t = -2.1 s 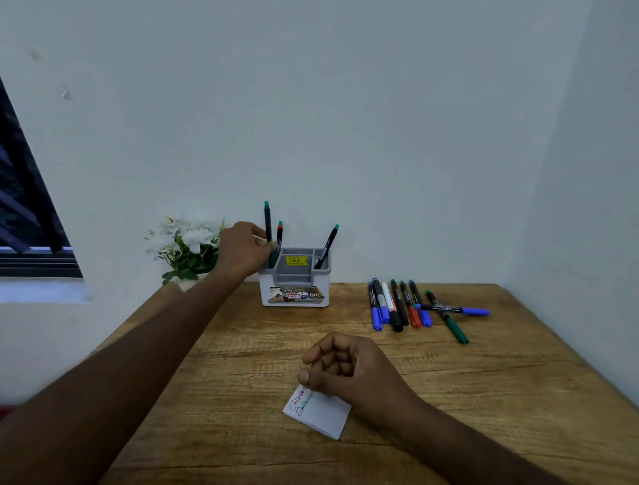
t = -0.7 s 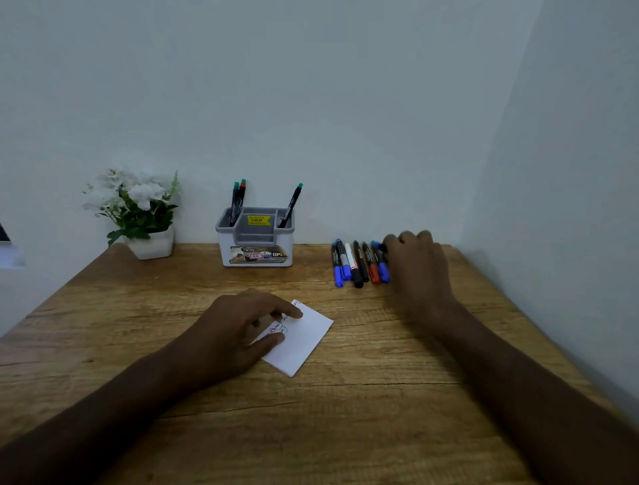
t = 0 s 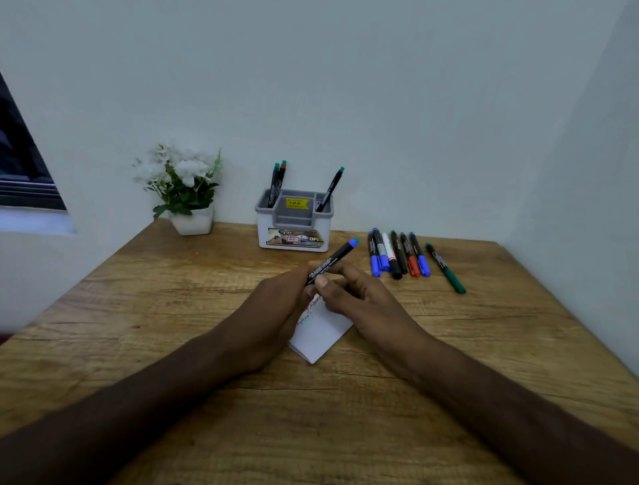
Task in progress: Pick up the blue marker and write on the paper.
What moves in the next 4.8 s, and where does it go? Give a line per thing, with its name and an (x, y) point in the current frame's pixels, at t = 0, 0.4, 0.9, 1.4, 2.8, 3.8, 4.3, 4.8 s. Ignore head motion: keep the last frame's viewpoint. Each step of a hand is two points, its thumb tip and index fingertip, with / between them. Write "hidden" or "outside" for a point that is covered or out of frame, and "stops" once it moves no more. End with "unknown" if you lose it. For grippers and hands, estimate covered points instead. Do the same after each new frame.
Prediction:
blue-capped black marker: (330, 262) (337, 275) (362, 275) (350, 277) (357, 272) (360, 268) (375, 265) (339, 284)
left hand: (317, 284)/(334, 269) (321, 297)/(328, 269) (319, 339)/(318, 296) (318, 339)/(318, 291) (317, 339)/(316, 294) (318, 339)/(317, 293) (319, 338)/(317, 281) (319, 339)/(311, 253)
right hand: (319, 276)/(308, 264) (324, 269)/(303, 252) (335, 292)/(334, 287) (326, 299)/(321, 296) (331, 290)/(329, 289) (338, 287)/(334, 283) (345, 282)/(342, 274) (328, 284)/(328, 281)

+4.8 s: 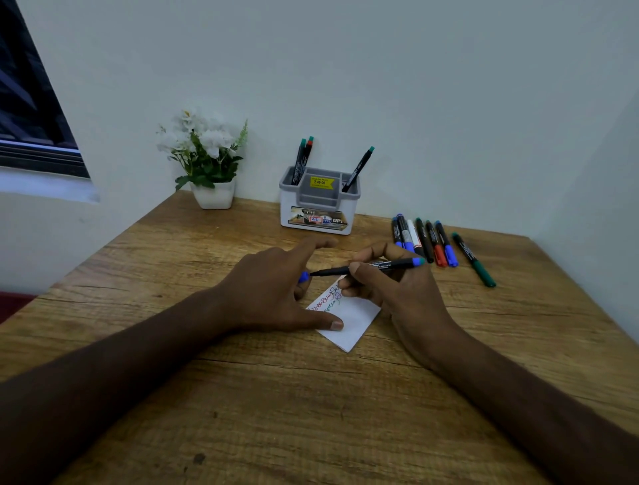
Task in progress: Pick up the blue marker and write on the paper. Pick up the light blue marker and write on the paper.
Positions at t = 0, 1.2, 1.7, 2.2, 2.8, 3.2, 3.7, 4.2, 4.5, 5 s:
blue-capped black marker: (367, 267) (304, 177) (349, 151) (353, 168) stops
blue marker with teal end: (396, 233) (396, 233) (396, 233) (396, 233) (396, 258) (401, 221) (359, 251) (370, 261) (374, 265) (391, 261)
left hand: (344, 321)/(338, 233) (299, 181)/(312, 200) (355, 163)/(344, 158) (358, 205)/(363, 202) (360, 320)/(367, 260) (355, 295)/(365, 256) (332, 265)/(341, 253) (343, 272)/(360, 254) (344, 269)/(357, 258) (319, 291)/(338, 274)
right hand: (355, 266)/(356, 263) (340, 269)/(344, 259) (337, 274)/(340, 272) (344, 270)/(346, 268) (393, 264)/(418, 249) (390, 249)/(399, 249) (343, 293)/(349, 263) (358, 242)/(341, 216) (366, 243)/(336, 219) (385, 248)/(368, 259)

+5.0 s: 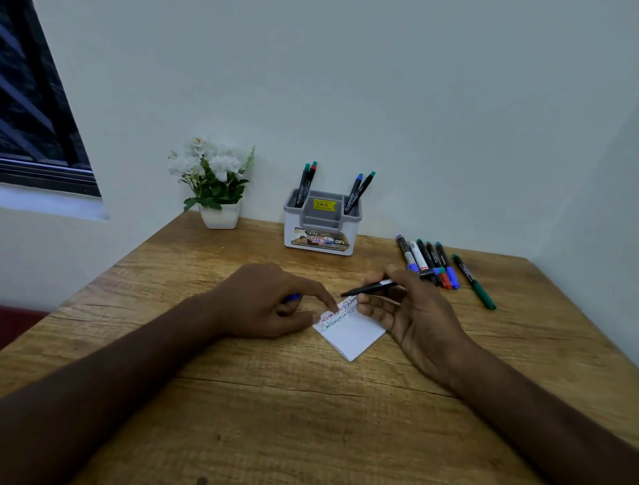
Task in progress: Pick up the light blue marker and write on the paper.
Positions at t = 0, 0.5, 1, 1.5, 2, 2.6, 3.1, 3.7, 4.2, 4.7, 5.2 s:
blue marker with teal end: (391, 283) (376, 298) (377, 297) (383, 291) (384, 288) (388, 285) (390, 284) (381, 293) (360, 302) (371, 291) (303, 154)
left hand: (322, 313)/(340, 296) (328, 323)/(329, 303) (328, 325)/(328, 304) (327, 325)/(331, 305) (327, 325)/(330, 305) (328, 325)/(330, 307) (328, 325)/(329, 307) (331, 328)/(344, 264) (342, 330)/(353, 260) (355, 306)/(365, 267) (307, 157)/(315, 159)
right hand: (385, 270)/(369, 281) (345, 317)/(344, 318) (342, 318)/(341, 320) (347, 312)/(346, 313) (351, 309)/(349, 308) (356, 307)/(354, 304) (360, 304)/(358, 301) (362, 296)/(353, 292) (342, 308)/(343, 301) (343, 304)/(345, 291) (347, 295)/(349, 283)

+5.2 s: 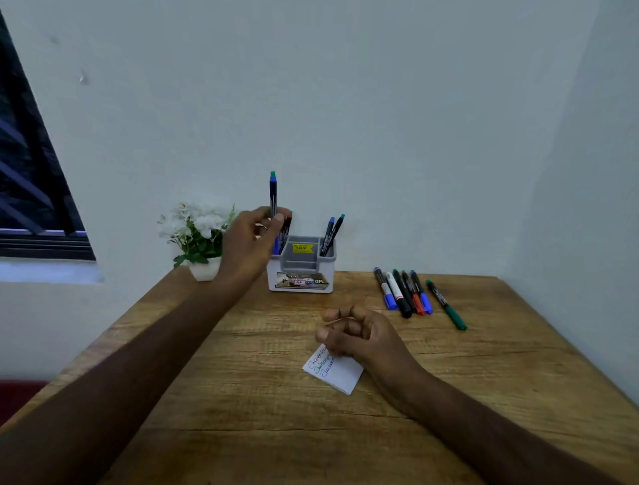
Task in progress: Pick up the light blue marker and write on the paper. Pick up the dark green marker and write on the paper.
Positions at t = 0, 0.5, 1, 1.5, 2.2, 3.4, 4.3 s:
blue marker with teal end: (275, 210) (279, 227) (281, 233) stops
dark green-capped black marker: (446, 305) (446, 305) (446, 305) (427, 302) (399, 299) (351, 311) (373, 308)
purple-blue marker with teal end: (421, 292) (421, 292) (421, 292) (403, 284) (386, 289) stops
small white paper: (334, 367) (334, 367) (347, 360) (343, 354) (339, 355) (327, 357) (327, 357)
thick grey marker with blue cap: (385, 288) (385, 288) (385, 288) (366, 287) (350, 285) stops
thick white marker with black cap: (398, 294) (398, 294) (398, 294) (372, 291) (357, 288) stops
black-capped marker: (403, 290) (403, 290) (403, 290) (383, 288) (369, 286) stops
red-capped black marker: (412, 293) (412, 293) (412, 293) (390, 292) (376, 289) stops
left hand: (278, 212)/(286, 213) (280, 236)/(275, 242) (329, 355)/(340, 342) (326, 350)/(339, 335) (319, 351)/(340, 329) (311, 332)/(324, 312) (323, 360)/(325, 323)
right hand: (320, 333)/(324, 321) (319, 341)/(322, 328) (350, 305)/(349, 305) (370, 307)/(390, 287) (393, 308)/(399, 310) (334, 310)/(328, 310) (361, 300)/(334, 308)

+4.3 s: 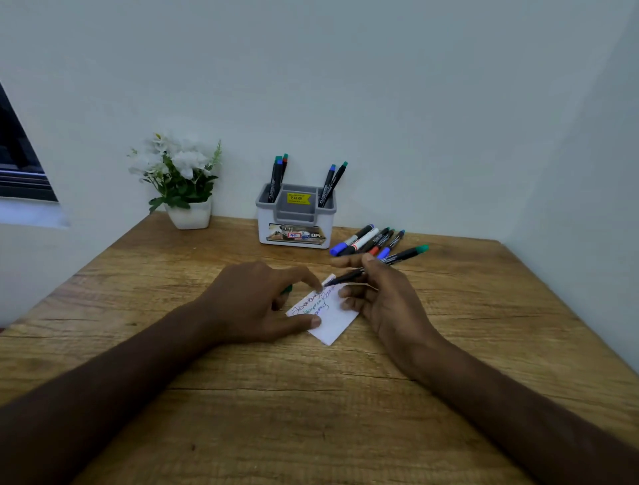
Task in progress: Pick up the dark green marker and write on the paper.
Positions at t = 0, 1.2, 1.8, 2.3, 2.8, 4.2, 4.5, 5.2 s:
dark green-capped black marker: (377, 265) (373, 271) (375, 267) (377, 266) (377, 265) (362, 278) (349, 281) (349, 287)
left hand: (322, 318)/(324, 279) (324, 324)/(324, 286) (324, 323)/(325, 288) (323, 323)/(324, 288) (324, 324)/(323, 288) (325, 325)/(324, 271) (326, 324)/(326, 260) (325, 308)/(342, 260)
right hand: (366, 255)/(334, 264) (343, 292)/(340, 290) (345, 287)/(344, 286) (347, 284)/(345, 284) (349, 282)/(348, 281) (345, 279)/(327, 279) (334, 284)/(324, 279) (315, 293)/(321, 299)

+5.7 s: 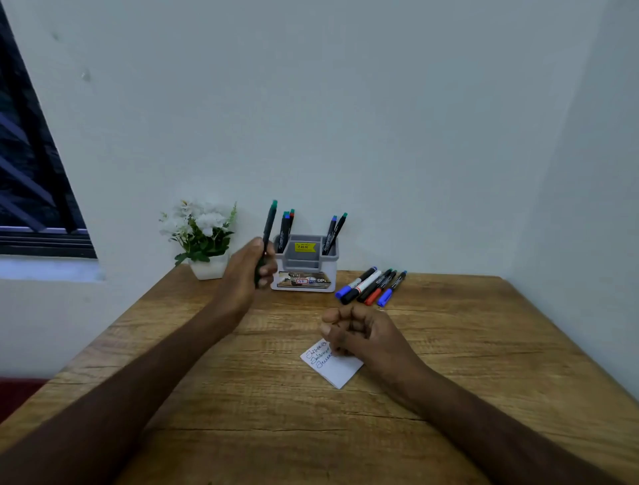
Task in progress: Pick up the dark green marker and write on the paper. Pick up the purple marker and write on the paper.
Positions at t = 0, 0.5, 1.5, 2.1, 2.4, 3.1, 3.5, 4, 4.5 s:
dark green-capped black marker: (266, 243) (270, 208) (277, 238) stops
purple-blue marker with teal end: (392, 288) (392, 288) (392, 288) (409, 299) (391, 287) (343, 301) (353, 317) (387, 304) (373, 337)
left hand: (260, 243)/(279, 260) (272, 201)/(268, 205) (325, 352)/(336, 337) (320, 356)/(342, 340) (322, 349)/(339, 326) (314, 316)/(321, 324) (327, 331)/(338, 312) (318, 356)/(326, 332) (316, 351)/(322, 332)
right hand: (324, 327)/(323, 319) (321, 333)/(323, 328) (373, 299)/(369, 294) (413, 309)/(413, 305) (394, 302)/(387, 299) (325, 323)/(320, 315) (330, 315)/(312, 313) (376, 297)/(357, 310) (337, 362)/(330, 357)

